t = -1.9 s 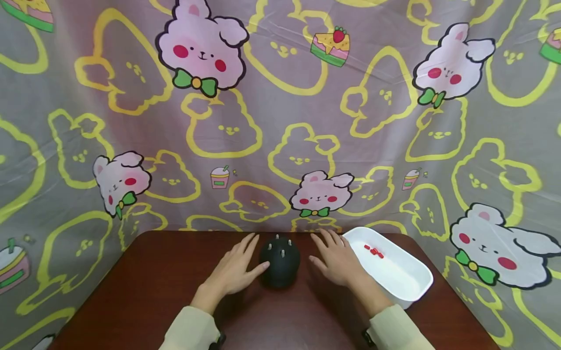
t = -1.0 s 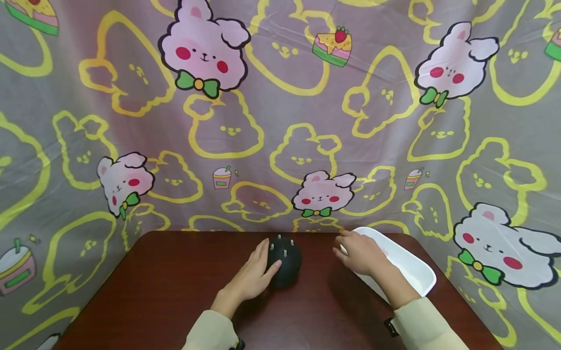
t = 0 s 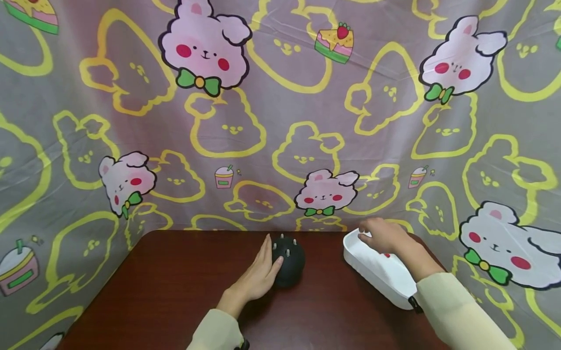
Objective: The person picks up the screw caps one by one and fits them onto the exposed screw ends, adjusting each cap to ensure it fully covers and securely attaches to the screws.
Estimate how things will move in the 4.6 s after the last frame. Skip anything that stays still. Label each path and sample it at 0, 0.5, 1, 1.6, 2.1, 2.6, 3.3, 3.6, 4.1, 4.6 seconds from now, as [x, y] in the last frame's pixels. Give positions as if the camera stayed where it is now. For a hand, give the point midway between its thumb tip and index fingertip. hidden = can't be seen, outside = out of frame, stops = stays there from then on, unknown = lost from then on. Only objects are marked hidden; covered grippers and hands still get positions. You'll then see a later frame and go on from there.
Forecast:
right hand: [360, 237] [363, 238] [369, 243] [376, 248] [375, 248] [372, 248] [371, 251] [370, 249] [370, 247] [366, 243]

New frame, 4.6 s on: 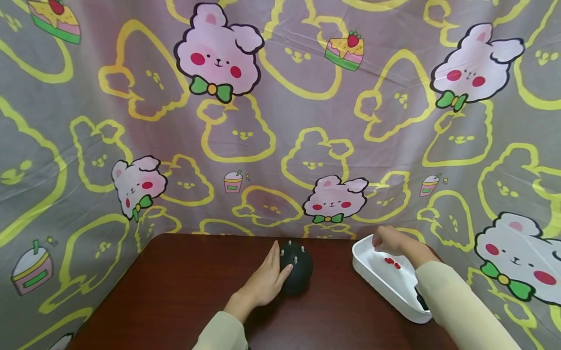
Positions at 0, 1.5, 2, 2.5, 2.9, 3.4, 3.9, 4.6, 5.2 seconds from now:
small red screw cap: [375, 249] [356, 239] [344, 238] [332, 237] [324, 237] [317, 236] [305, 235] [298, 237] [292, 239]
right hand: [376, 251] [354, 240] [343, 240] [331, 240] [323, 241] [314, 238] [304, 236] [294, 238] [289, 242]

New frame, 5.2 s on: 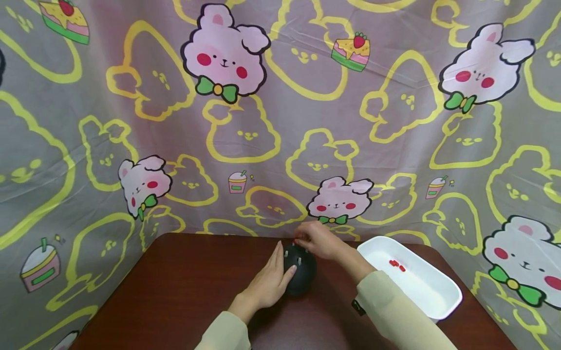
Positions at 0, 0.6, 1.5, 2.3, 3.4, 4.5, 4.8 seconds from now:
right hand: [293, 243] [291, 245] [297, 245] [318, 249] [354, 249] [380, 253] [383, 255]

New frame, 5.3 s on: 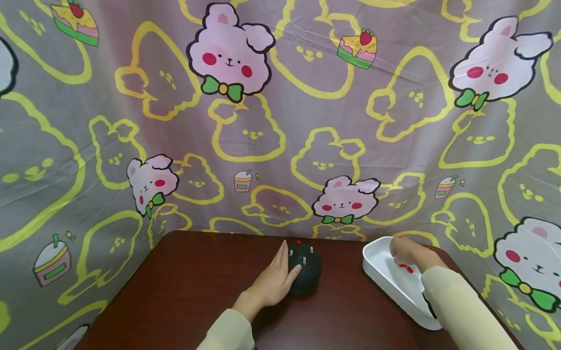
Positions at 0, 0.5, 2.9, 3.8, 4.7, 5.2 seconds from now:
small red screw cap: [401, 265] hidden [408, 275] [393, 265] [385, 252] [375, 247]
right hand: [398, 261] [399, 263] [408, 270] [394, 264] [386, 251] [375, 247]

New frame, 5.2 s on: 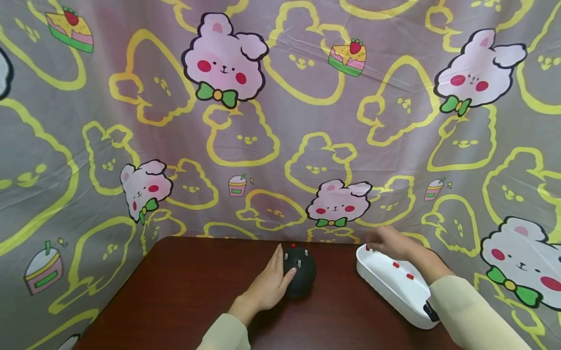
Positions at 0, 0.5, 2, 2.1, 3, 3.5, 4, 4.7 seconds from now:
small red screw cap: [368, 248] [359, 246] [333, 246] [330, 246] [311, 244] [302, 247] [294, 248] [288, 250]
right hand: [368, 248] [358, 247] [330, 248] [328, 248] [308, 247] [299, 249] [292, 251] [286, 252]

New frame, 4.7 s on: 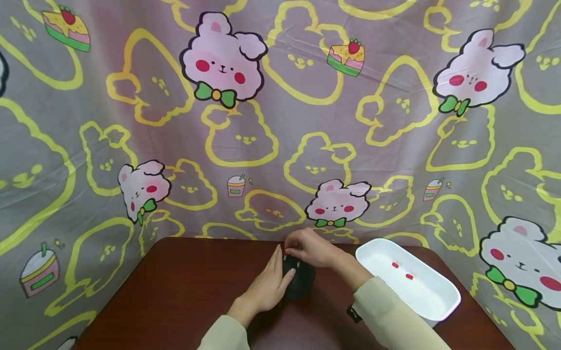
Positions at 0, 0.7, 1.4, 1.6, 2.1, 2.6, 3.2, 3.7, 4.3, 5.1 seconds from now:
right hand: [285, 252] [283, 257] [287, 256] [291, 256] [303, 258] [327, 254] [352, 249] [364, 248] [383, 256] unknown

